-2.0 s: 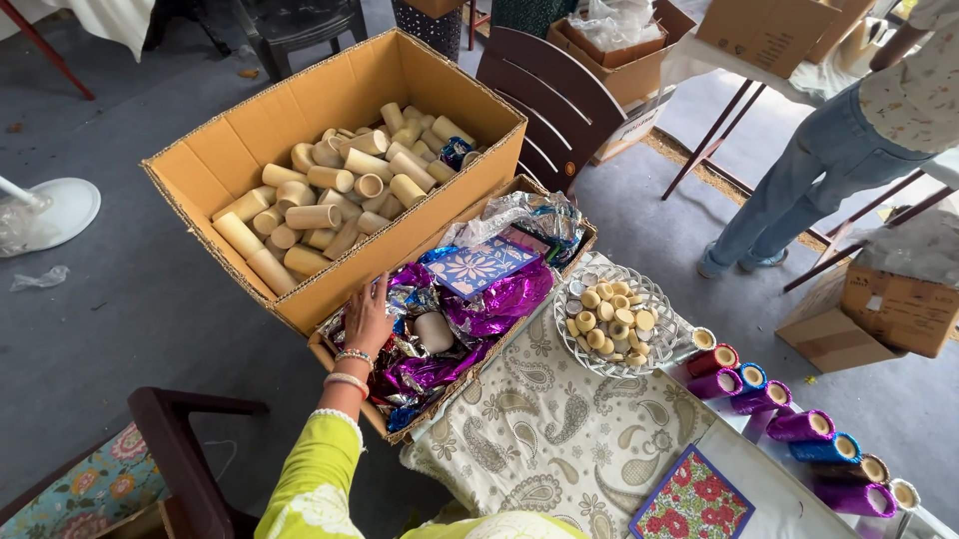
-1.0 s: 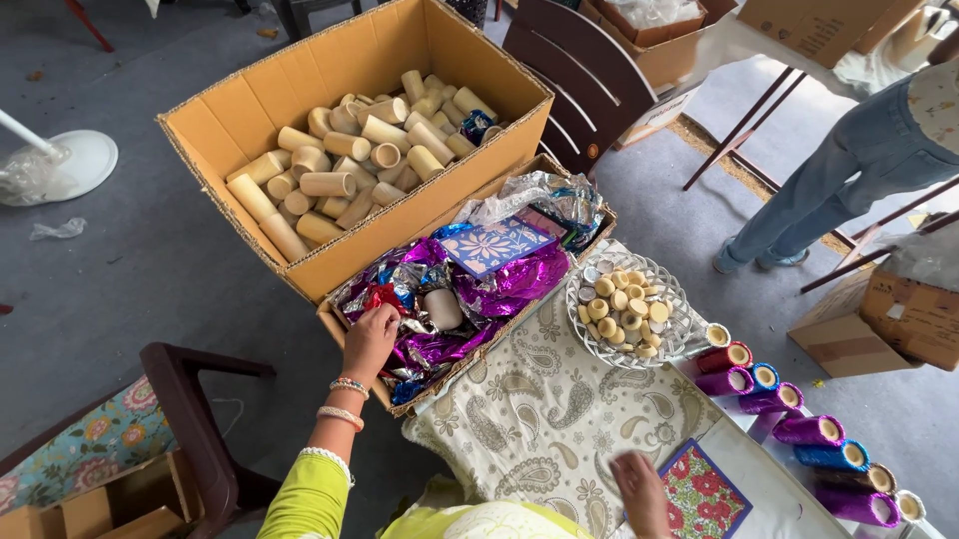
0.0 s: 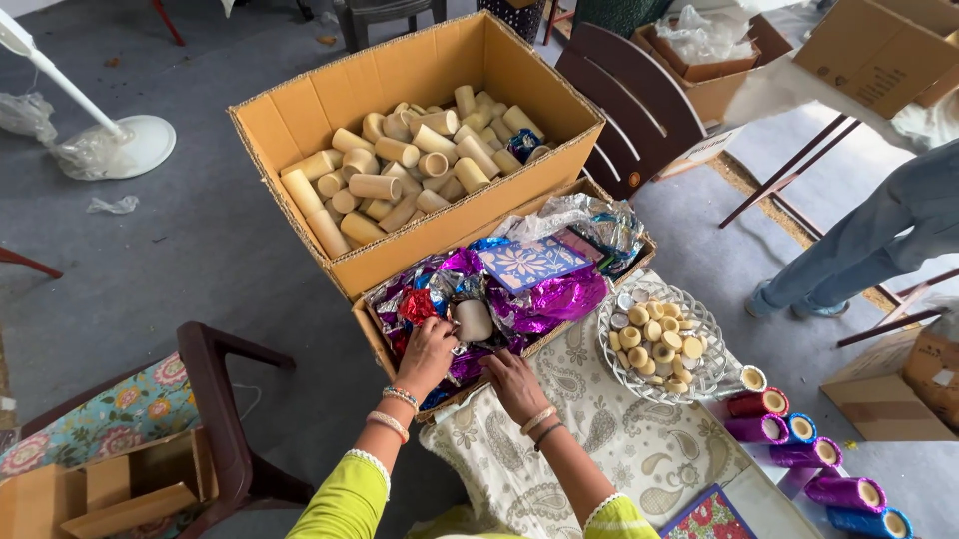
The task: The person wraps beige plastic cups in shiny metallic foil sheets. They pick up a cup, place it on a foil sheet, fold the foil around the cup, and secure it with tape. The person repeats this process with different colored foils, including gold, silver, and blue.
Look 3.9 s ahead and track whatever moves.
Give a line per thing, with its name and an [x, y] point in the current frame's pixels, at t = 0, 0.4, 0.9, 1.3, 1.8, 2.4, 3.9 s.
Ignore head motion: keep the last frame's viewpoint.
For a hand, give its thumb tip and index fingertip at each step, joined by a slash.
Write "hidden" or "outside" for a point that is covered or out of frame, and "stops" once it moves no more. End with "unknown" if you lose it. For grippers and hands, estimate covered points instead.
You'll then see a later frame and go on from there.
copper and silver foil sheet: [435, 341] [443, 328] [440, 306] [439, 279] [438, 279] [470, 331] outside
white rounded stone weight: [472, 320] [470, 315] [485, 301] [505, 302] [454, 337] hidden [437, 322]
left hand: [450, 346]/[453, 339] [444, 361]/[450, 362] [421, 334]/[420, 333] [400, 307]/[396, 305] [415, 323]/[406, 314] [432, 365]/[447, 359] [664, 490]/[656, 482]
right hand: [485, 374]/[483, 366] [465, 337]/[464, 304] [477, 311]/[493, 279] [504, 309]/[522, 279] [448, 358]/[450, 314] [540, 317]/[514, 293] outside

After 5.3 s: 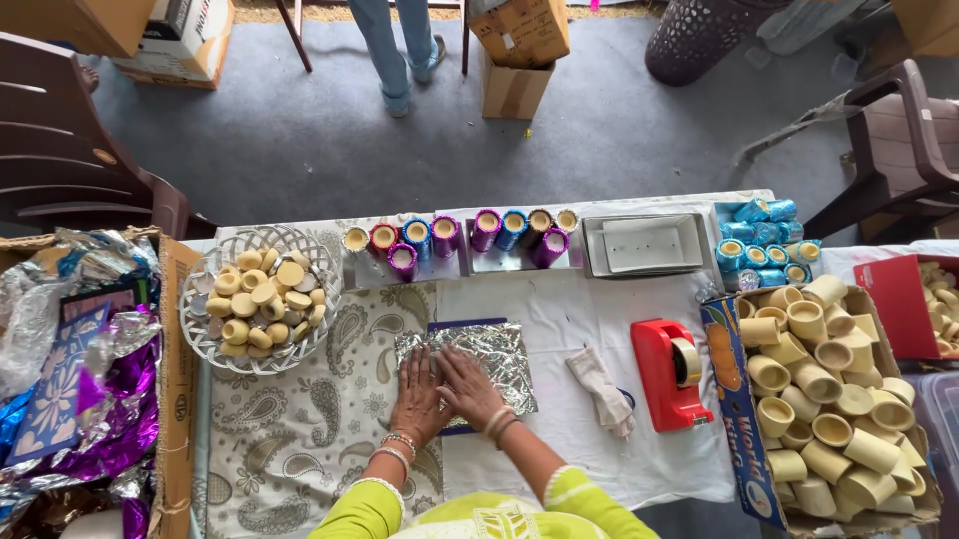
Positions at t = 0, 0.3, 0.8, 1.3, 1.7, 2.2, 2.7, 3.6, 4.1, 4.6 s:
copper and silver foil sheet: [468, 371] [461, 377] [462, 373] [463, 378] [464, 375] [465, 374] [463, 375] [488, 401] [466, 389] [462, 386]
left hand: [463, 400]/[442, 352] [461, 399]/[436, 350] [431, 377]/[411, 337] [442, 433]/[422, 392] [417, 438]/[412, 401] [434, 443]/[434, 411] [426, 432]/[429, 419] [423, 415]/[424, 407] [411, 374]/[398, 359] [453, 407]/[452, 377]
right hand: [449, 382]/[449, 347] [476, 358]/[490, 320] [494, 352]/[517, 314] [487, 415]/[497, 372] [538, 407]/[539, 375] [526, 419]/[519, 399] [532, 407]/[528, 391] [562, 380]/[554, 379] [521, 334]/[523, 334] [503, 336]/[511, 329]

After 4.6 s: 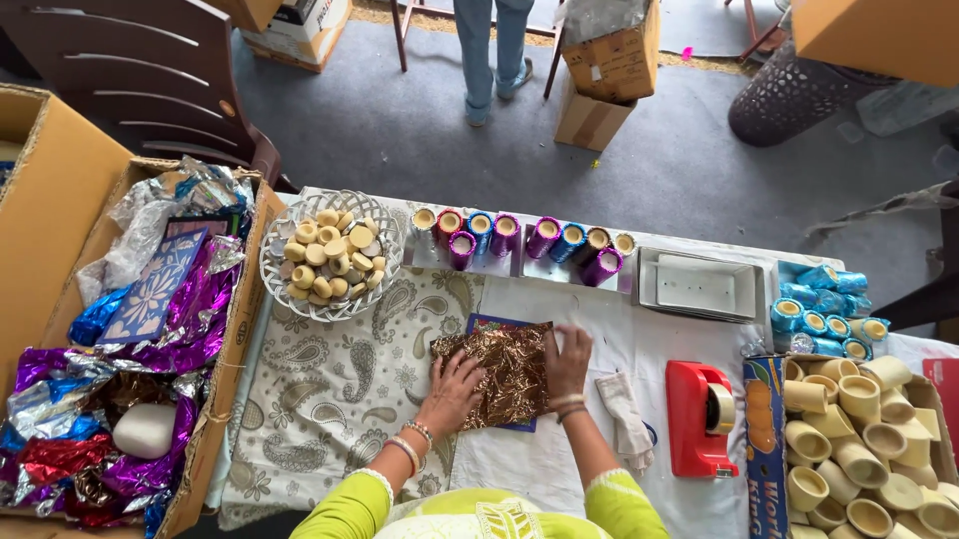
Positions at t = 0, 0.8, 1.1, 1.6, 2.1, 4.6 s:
copper and silver foil sheet: [491, 377] [502, 373] [500, 366] [509, 362] [512, 364] [486, 369]
left hand: [479, 396]/[483, 367] [465, 361]/[470, 327] [470, 353]/[473, 330] [374, 318]/[378, 319] outside [378, 391]/[379, 350]
right hand: [541, 338]/[550, 333] [538, 419]/[539, 399] [531, 398]/[533, 385] [501, 403]/[499, 368] [518, 400]/[523, 367] [487, 425]/[501, 392]

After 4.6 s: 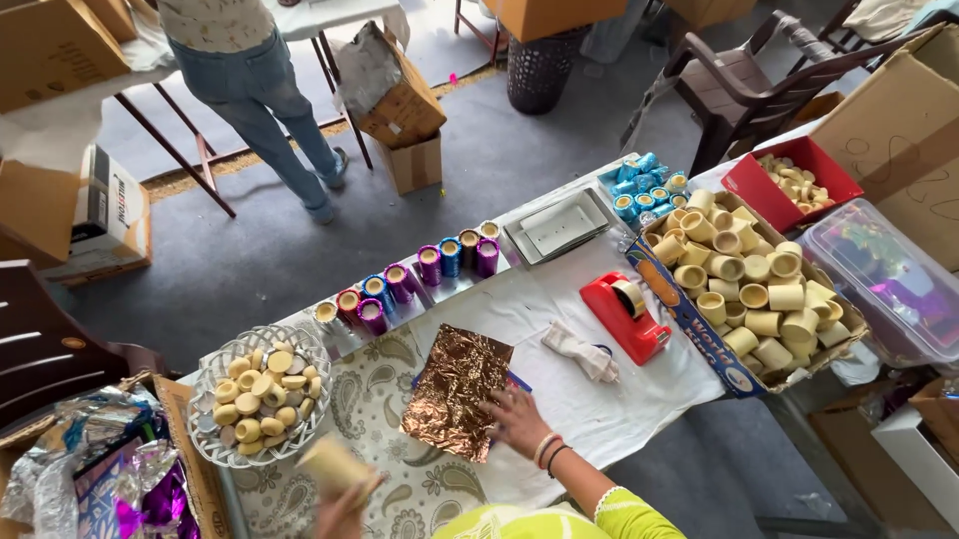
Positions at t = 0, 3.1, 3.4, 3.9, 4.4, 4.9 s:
beige plastic cup: [336, 467] [421, 397] [415, 405] [398, 394] [462, 391] [483, 372]
white cloth rag: [580, 352] hidden [424, 382] [511, 374] [560, 351] [560, 351]
left hand: [381, 474]/[360, 442] [417, 395]/[406, 380] [414, 393]/[402, 394] [419, 388]/[384, 382] [464, 385]/[448, 381] [423, 428]/[395, 411]

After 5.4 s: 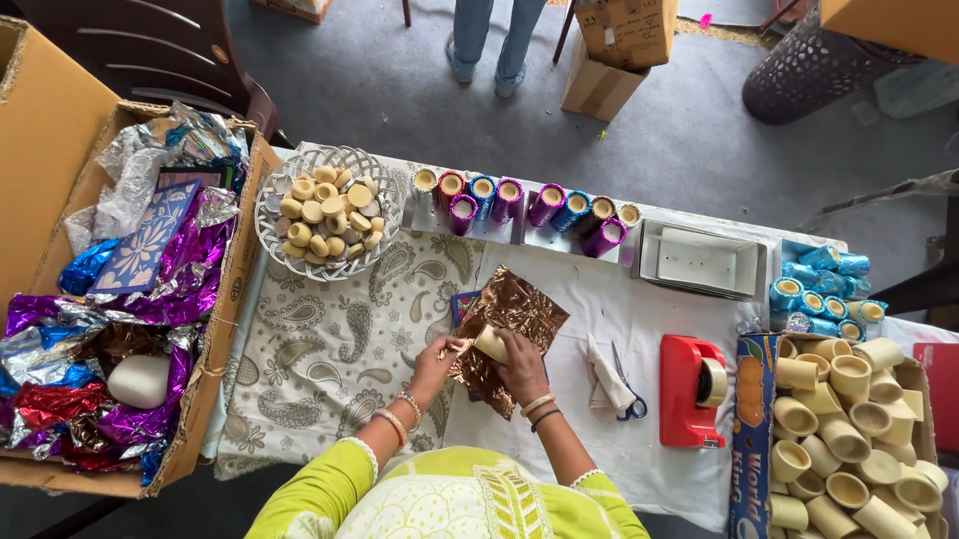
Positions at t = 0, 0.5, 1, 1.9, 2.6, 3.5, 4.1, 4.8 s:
left hand: [455, 356]/[459, 341] [438, 390]/[459, 361] [449, 375]/[458, 365] [474, 326]/[468, 319] [460, 348]/[457, 320] [472, 330]/[474, 308] [474, 343]/[487, 324] [474, 337]/[483, 320]
right hand: [500, 365]/[499, 330] [506, 376]/[507, 354] [493, 415]/[499, 372] [526, 345]/[534, 336] [524, 346]/[536, 335] [529, 346]/[545, 331] [532, 359]/[530, 350] [527, 359]/[529, 339]

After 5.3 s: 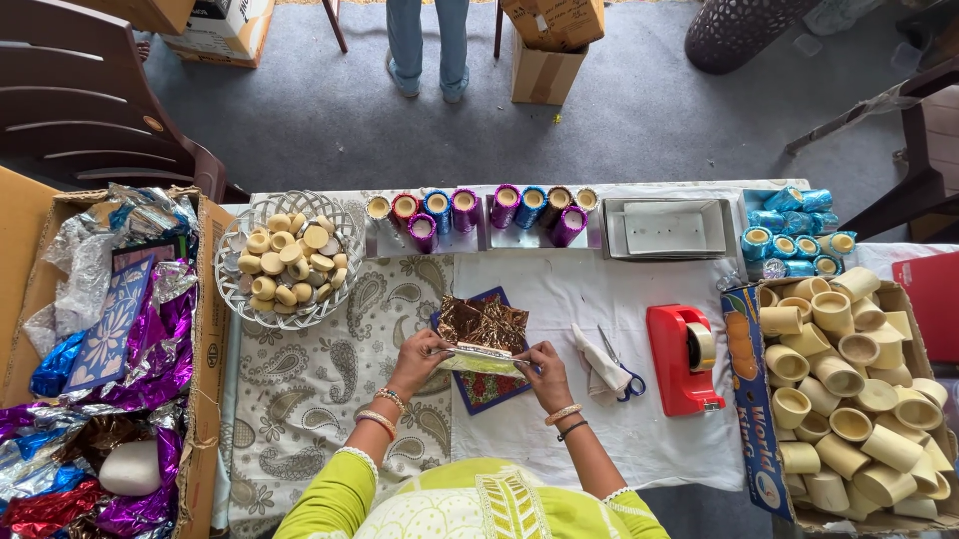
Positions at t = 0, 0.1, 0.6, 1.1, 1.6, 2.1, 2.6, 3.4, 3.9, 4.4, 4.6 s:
left hand: [451, 355]/[453, 344] [451, 356]/[450, 348] [453, 345]/[457, 340] [453, 343]/[440, 346] [451, 344]/[449, 335] [476, 365]/[477, 359] [475, 372]/[481, 357] [477, 360]/[477, 344] [455, 356]/[454, 345] [467, 359]/[467, 345] [470, 358]/[469, 348]
right hand: [517, 364]/[515, 356] [518, 365]/[517, 360] [519, 354]/[524, 361] [516, 356]/[521, 364] [514, 353]/[518, 360] [517, 350]/[520, 354] [496, 318]/[499, 309] [488, 347]/[490, 340] [486, 354]/[487, 349] [485, 353]/[489, 346] [493, 353]/[501, 337]

